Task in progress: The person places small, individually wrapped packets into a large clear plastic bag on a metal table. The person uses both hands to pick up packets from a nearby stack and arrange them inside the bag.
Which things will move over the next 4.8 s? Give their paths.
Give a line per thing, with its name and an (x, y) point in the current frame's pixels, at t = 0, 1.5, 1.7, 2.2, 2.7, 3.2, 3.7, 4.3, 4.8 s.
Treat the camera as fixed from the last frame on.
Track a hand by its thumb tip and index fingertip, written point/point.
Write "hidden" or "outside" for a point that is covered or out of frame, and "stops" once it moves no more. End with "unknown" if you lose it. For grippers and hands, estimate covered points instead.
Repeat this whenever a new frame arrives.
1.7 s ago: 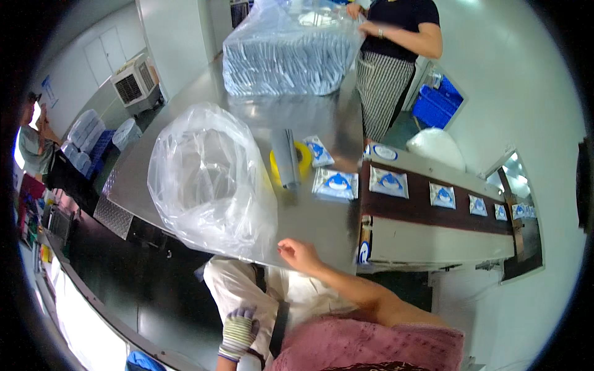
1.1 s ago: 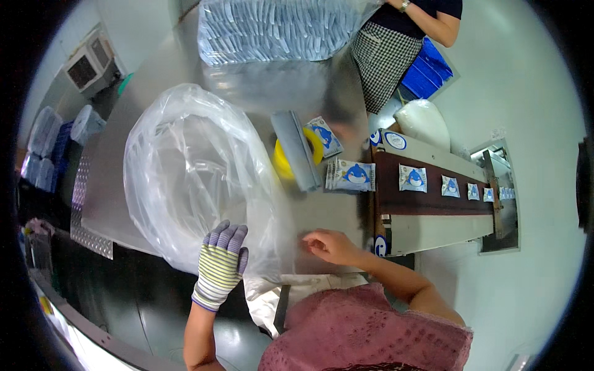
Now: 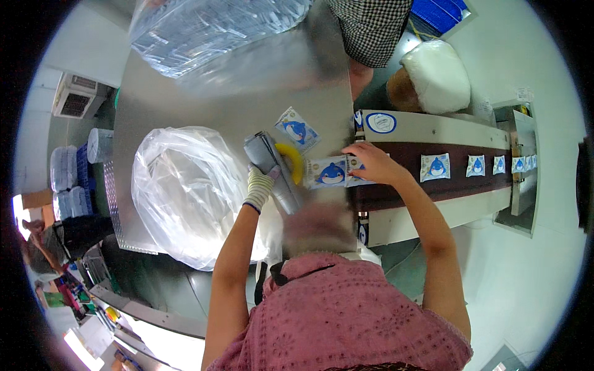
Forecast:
large clear plastic bag: (195, 198) (228, 194) (224, 193) (214, 194) stops
stack of blue-and-white packets: (334, 172) (199, 151) (194, 150) (182, 146) (176, 142) stops
stack of blue-and-white packets: hidden hidden hidden (335, 173) (335, 173) (329, 177) (312, 162) (303, 123) (173, 179)
left hand: (277, 171)/(255, 161) (257, 245)/(260, 225) (247, 238)/(251, 222) (206, 171)/(202, 161) (214, 186)/(207, 161) (213, 185)/(206, 161) (215, 186)/(207, 162) (219, 182)/(213, 160) (235, 209)/(231, 186)
right hand: (354, 171)/(347, 151) (208, 158)/(193, 136) (212, 157)/(194, 133) (231, 221)/(215, 201) (395, 180)/(395, 163) (338, 191)/(335, 163) (316, 181)/(324, 148) (313, 124)/(312, 124) (199, 183)/(188, 161)

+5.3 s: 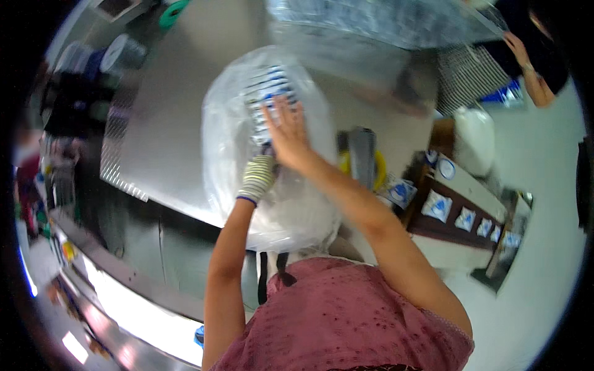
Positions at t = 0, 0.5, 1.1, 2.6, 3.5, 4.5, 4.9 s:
stack of blue-and-white packets: (272, 119) (271, 124) (265, 102) stops
stack of blue-and-white packets: (399, 193) (399, 193) (399, 193) (296, 183) (269, 135) stops
left hand: (276, 174)/(273, 165) (271, 162)/(272, 139) (264, 164)/(257, 152) (286, 176)/(287, 155) (282, 177)/(280, 164) (276, 170)/(270, 156) (269, 168)/(262, 157)
right hand: (276, 138)/(265, 106) (326, 171)/(330, 157) (387, 185)/(390, 172) (312, 206)/(312, 151) (289, 140)/(269, 110) (385, 221)/(389, 208) (453, 212)/(458, 199)

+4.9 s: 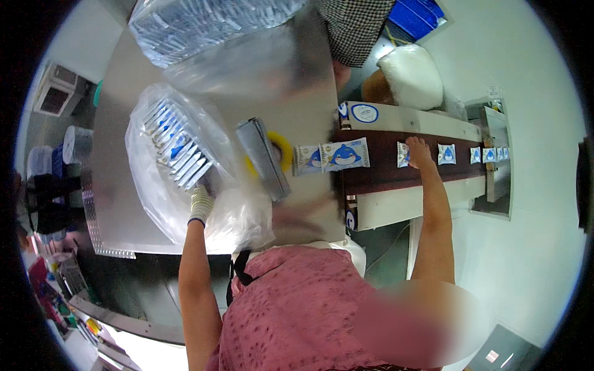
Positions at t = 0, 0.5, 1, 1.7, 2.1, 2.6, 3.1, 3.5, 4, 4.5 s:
large clear plastic bag: (197, 172) (197, 172) (197, 172) (197, 172) (197, 172) (199, 159) (200, 168) stops
stack of blue-and-white packets: (320, 158) (322, 156) (298, 207) (188, 191) (189, 190) (205, 179) stops
stack of blue-and-white packets: hidden hidden hidden (322, 158) (322, 158) (322, 158) (322, 158) (322, 158) (341, 156) (312, 182)
left hand: (212, 189)/(204, 182) (214, 191)/(205, 177) (217, 190)/(209, 181) (222, 206)/(221, 197) (221, 211)/(225, 203) (230, 205)/(224, 192) (221, 201)/(219, 194) (217, 204)/(214, 195) (220, 208)/(215, 197) (223, 209)/(219, 195)
right hand: (410, 158)/(409, 142) (332, 163)/(327, 142) (314, 219)/(313, 191) (215, 197)/(200, 172) (209, 194)/(200, 186) (241, 230)/(244, 208) (345, 180)/(345, 173) (422, 152)/(424, 145) (380, 167)/(375, 145) (321, 196)/(316, 165)

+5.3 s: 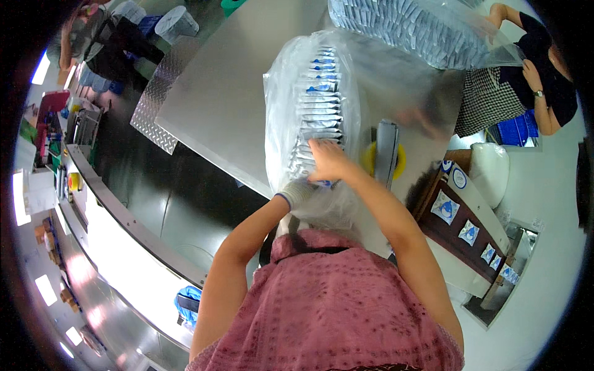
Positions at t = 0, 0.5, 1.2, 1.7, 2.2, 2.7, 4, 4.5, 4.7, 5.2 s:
stack of blue-and-white packets: (311, 163) (312, 167) (323, 169) (325, 171) (323, 164) stops
stack of blue-and-white packets: hidden (412, 187) (412, 187) (412, 187) (412, 187) (412, 187) (301, 186) (318, 195) stops
left hand: (316, 188)/(317, 181) (308, 200)/(308, 197) (308, 187)/(294, 148) (315, 208)/(314, 199) (311, 192)/(312, 185) (306, 194)/(304, 190) (314, 215)/(318, 206) (301, 227)/(304, 224) (306, 234)/(308, 228) (291, 138)/(288, 135)
right hand: (313, 178)/(312, 146) (313, 190)/(309, 179) (312, 206)/(320, 198) (319, 222)/(324, 216) (449, 219)/(450, 216) (451, 229)/(456, 215) (313, 203)/(316, 168) (330, 209)/(328, 185) (322, 206)/(323, 184) (342, 146)/(341, 138)

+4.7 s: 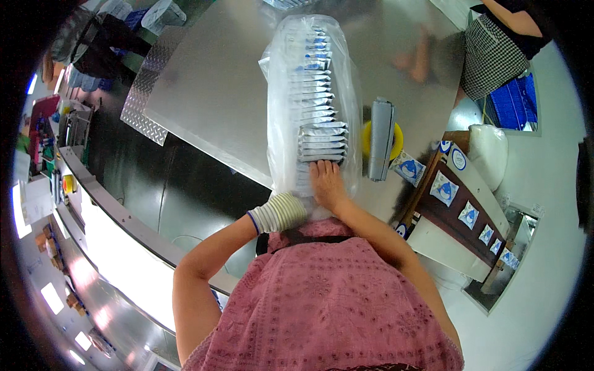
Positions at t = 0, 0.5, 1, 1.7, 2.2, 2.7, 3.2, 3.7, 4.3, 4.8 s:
large clear plastic bag: (313, 113) (307, 110) (303, 108) (299, 107) (297, 106) (299, 111) (293, 105) (286, 106) (295, 114) (287, 112)
stack of blue-and-white packets: (407, 168) (407, 168) (407, 168) (407, 168) (410, 168) (379, 198) (267, 140) (254, 160) (268, 157) (264, 161)
left hand: (301, 217)/(303, 211) (281, 120)/(278, 116) (270, 83)/(278, 82) (266, 149)/(271, 144) (264, 153)/(271, 146) (274, 186)/(273, 164) (251, 170)/(254, 165) (240, 185)/(241, 180) (238, 149)/(241, 142) (226, 152)/(227, 150)
right hand: (317, 188)/(316, 165) (334, 125)/(333, 117) (334, 109)/(338, 102) (455, 199)/(458, 191) (418, 181)/(420, 162) (382, 216)/(395, 190) (272, 141)/(271, 133) (255, 164)/(254, 144) (331, 170)/(337, 167) (255, 151)/(261, 135)

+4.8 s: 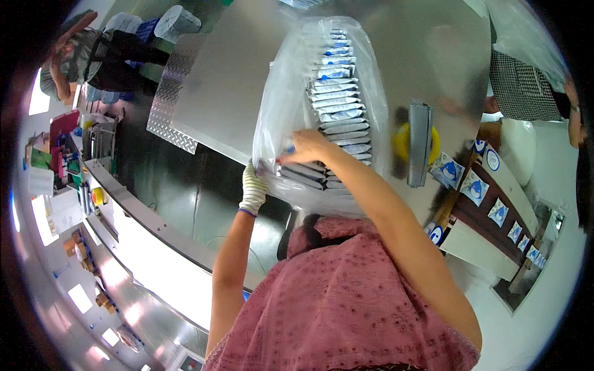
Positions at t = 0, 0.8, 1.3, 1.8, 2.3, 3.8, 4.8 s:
stack of blue-and-white packets: (301, 169) (307, 175) (310, 178) (317, 179) (321, 182) (328, 171) (328, 171)
stack of blue-and-white packets: (446, 171) (446, 171) (446, 171) (453, 175) (428, 221) (318, 153) (311, 150)
left hand: (261, 161)/(262, 159) (312, 160)/(314, 149) (311, 158)/(306, 160) (323, 168)/(319, 164) (321, 193)/(322, 167) (313, 140)/(309, 138) (308, 146)/(300, 134)
right hand: (291, 161)/(296, 143) (311, 188)/(304, 177) (475, 186)/(477, 176) (452, 180)/(446, 157) (423, 224)/(432, 191) (382, 206)/(386, 204) (490, 211)/(493, 200)

